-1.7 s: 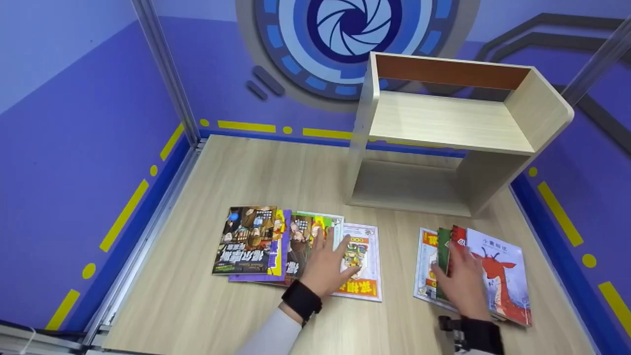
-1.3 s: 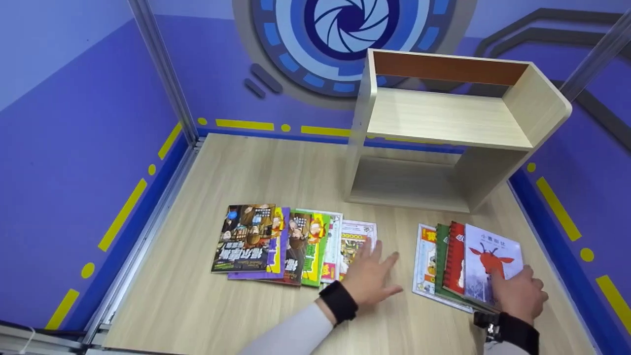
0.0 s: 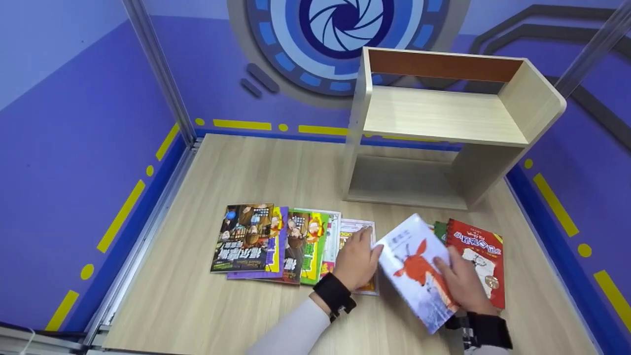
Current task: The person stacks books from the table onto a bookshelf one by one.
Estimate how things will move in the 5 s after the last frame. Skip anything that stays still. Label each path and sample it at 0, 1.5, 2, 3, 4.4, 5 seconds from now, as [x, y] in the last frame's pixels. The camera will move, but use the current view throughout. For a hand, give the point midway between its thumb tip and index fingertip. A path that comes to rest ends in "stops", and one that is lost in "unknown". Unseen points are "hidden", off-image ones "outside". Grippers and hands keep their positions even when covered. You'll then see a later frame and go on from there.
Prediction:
pale book with red giraffe cover: [418, 271] [396, 245] [397, 230] [409, 192] [398, 183] [398, 183]
left hand: [381, 240] [362, 234] [366, 224] [383, 198] [391, 194] [405, 236]
right hand: [440, 260] [426, 250] [430, 248] [436, 208] [435, 199] [437, 237]

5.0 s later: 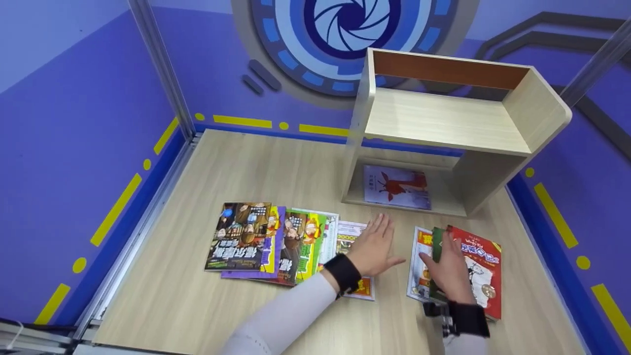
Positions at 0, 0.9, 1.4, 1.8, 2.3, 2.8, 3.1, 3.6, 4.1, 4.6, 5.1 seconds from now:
red Wimpy Kid book: [476, 271] [476, 271] [476, 271] [476, 271] [474, 270] [433, 276] [405, 283] [411, 251] [402, 236] [409, 228] [429, 209]
left hand: [403, 241] [404, 263] [441, 287] [446, 292] [442, 283] [393, 233] [389, 251] [381, 230] [369, 228] [375, 225] [391, 211]
right hand: [435, 243] [457, 268] [495, 292] [492, 293] [497, 289] [458, 281] [434, 284] [458, 261] [440, 255] [443, 252] [466, 236]

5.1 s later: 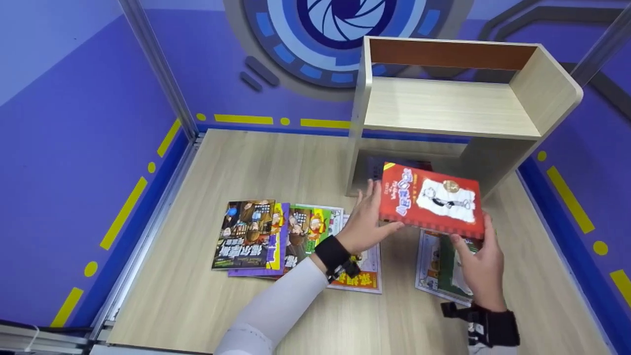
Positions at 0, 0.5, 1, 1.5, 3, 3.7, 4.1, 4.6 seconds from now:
red Wimpy Kid book: [431, 200] [462, 159] [459, 116] [454, 108] stops
green Wimpy Kid book: [456, 266] [456, 266] [456, 266] [456, 266] [456, 266] [473, 264] [476, 265] [465, 276]
left hand: [394, 203] [420, 166] [425, 123] [424, 112] [447, 275] [453, 272] [451, 274] [411, 239]
right hand: [473, 225] [507, 183] [504, 138] [499, 120] [494, 273] [495, 286] [502, 282] [487, 280]

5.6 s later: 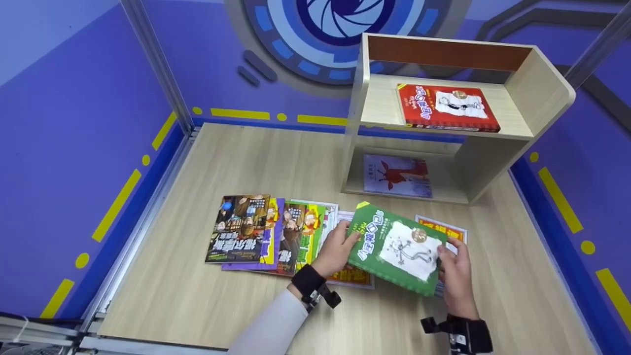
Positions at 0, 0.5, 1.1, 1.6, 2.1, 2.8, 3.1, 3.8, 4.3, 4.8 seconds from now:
green Wimpy Kid book: [396, 248] [385, 233] [391, 229] [397, 216] [411, 193] [411, 175] [413, 171] [406, 175] stops
left hand: [364, 233] [351, 225] [360, 226] [367, 221] [383, 200] [387, 183] [389, 179] [393, 186] [392, 213] [389, 239]
right hand: [446, 245] [424, 247] [430, 250] [432, 236] [449, 210] [441, 188] [444, 186] [437, 196] [445, 219] [443, 243]

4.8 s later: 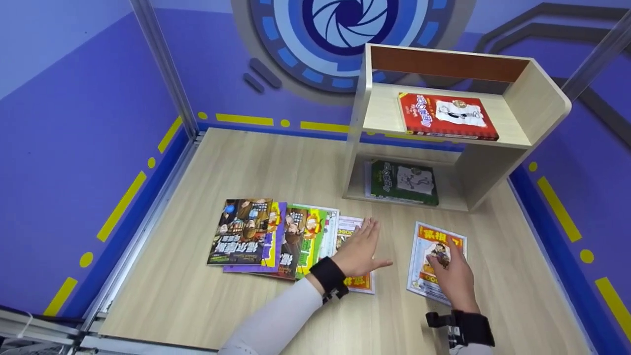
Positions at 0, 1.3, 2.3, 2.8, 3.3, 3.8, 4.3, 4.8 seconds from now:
white cartoon book with orange and yellow title: [437, 263] [440, 265] [423, 273] [398, 286] [399, 272] [407, 258] [407, 249] [413, 235]
left hand: [390, 244] [420, 281] [397, 242] [386, 252] [383, 241] [377, 236] [373, 232] [377, 226]
right hand: [443, 250] [462, 285] [449, 277] [420, 282] [442, 269] [445, 269] [451, 264] [456, 258]

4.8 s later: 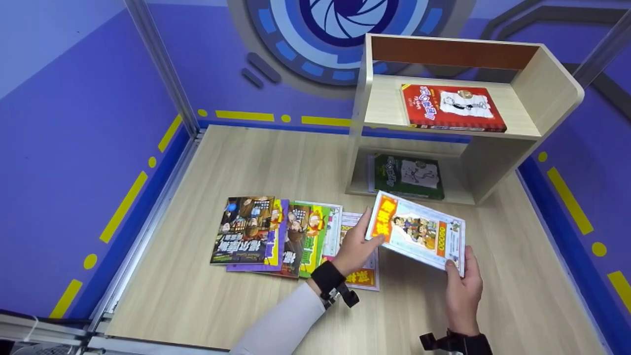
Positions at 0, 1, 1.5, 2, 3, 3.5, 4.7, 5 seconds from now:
white cartoon book with orange and yellow title: [417, 233] [441, 178] [456, 137] [459, 106] stops
left hand: [380, 222] [400, 182] [416, 146] [423, 113] [422, 125] [400, 205] [266, 228] [239, 238]
right hand: [462, 254] [482, 205] [501, 161] [506, 124] [501, 144] [448, 199] [328, 236] [303, 242]

